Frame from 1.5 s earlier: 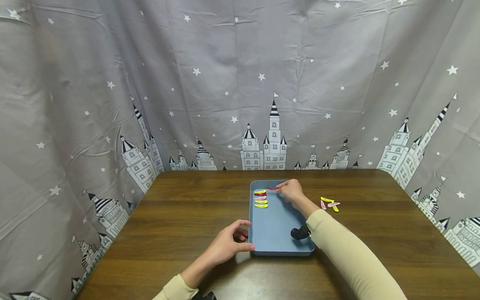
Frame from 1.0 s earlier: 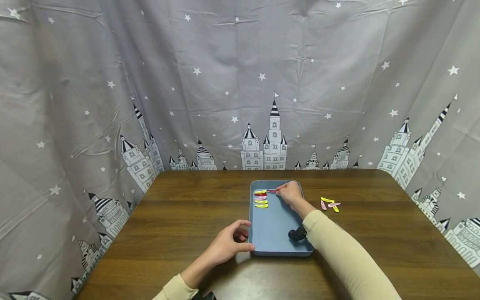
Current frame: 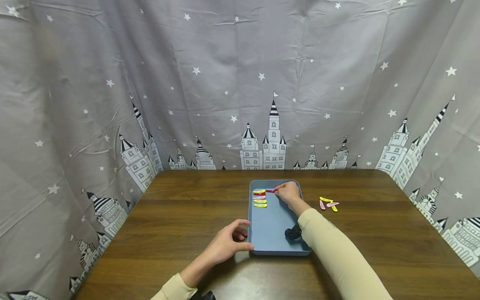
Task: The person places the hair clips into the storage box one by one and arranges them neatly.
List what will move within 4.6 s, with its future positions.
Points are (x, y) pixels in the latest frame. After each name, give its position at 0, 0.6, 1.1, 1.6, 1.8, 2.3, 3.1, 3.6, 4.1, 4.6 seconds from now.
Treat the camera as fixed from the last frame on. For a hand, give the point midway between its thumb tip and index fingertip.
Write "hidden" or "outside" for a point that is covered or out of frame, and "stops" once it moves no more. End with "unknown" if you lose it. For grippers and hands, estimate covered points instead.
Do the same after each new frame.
right hand: (266, 191) (266, 191) (267, 188) (271, 184) (274, 183) (287, 184) (307, 193) (317, 198) (323, 202) (325, 208)

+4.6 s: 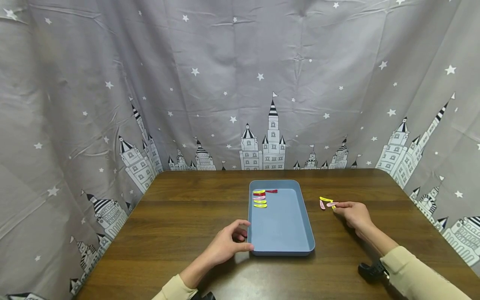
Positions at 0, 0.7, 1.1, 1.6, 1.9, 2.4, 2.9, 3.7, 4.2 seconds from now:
yellow hair clip: (334, 208) (334, 207) (334, 207) (335, 207) (336, 205) (334, 200) (332, 196) (316, 187) (303, 182)
right hand: (325, 208) (325, 210) (326, 210) (327, 209) (328, 208) (328, 203) (326, 199) (311, 189) (299, 184)

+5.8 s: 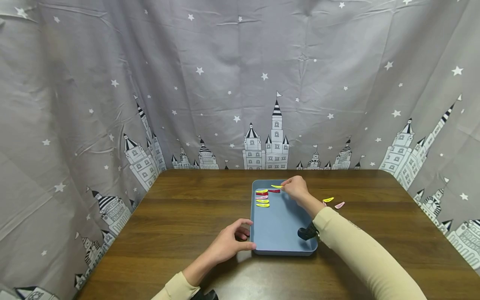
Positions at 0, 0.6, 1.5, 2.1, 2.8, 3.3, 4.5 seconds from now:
right hand: (273, 188) (270, 192) (270, 194) (270, 194) (270, 194) (272, 190) (303, 187)

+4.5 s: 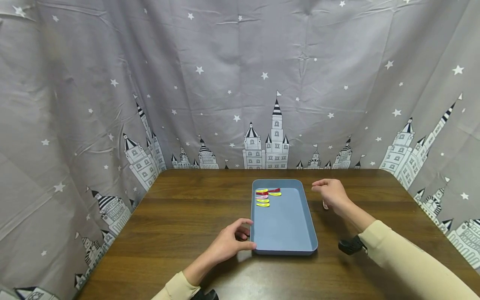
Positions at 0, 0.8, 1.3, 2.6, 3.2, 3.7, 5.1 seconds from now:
right hand: (303, 187) (322, 194) (331, 200) (332, 205) stops

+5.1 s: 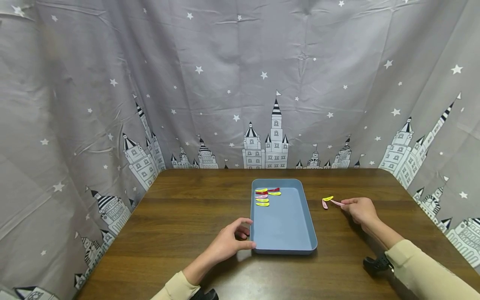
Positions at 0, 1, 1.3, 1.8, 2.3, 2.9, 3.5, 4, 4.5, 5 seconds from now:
pink hair clip: (337, 203) (321, 187) (314, 184) (302, 182) (290, 183) (280, 186) (275, 192) (274, 194) stops
right hand: (331, 205) (317, 188) (310, 185) (297, 183) (286, 184) (275, 187) (271, 193) stops

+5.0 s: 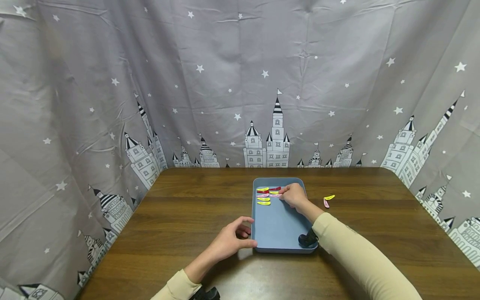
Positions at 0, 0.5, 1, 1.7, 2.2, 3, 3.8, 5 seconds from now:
right hand: (270, 195) (270, 194) (272, 190) (286, 185) (302, 187) (319, 191) (326, 198) (321, 197)

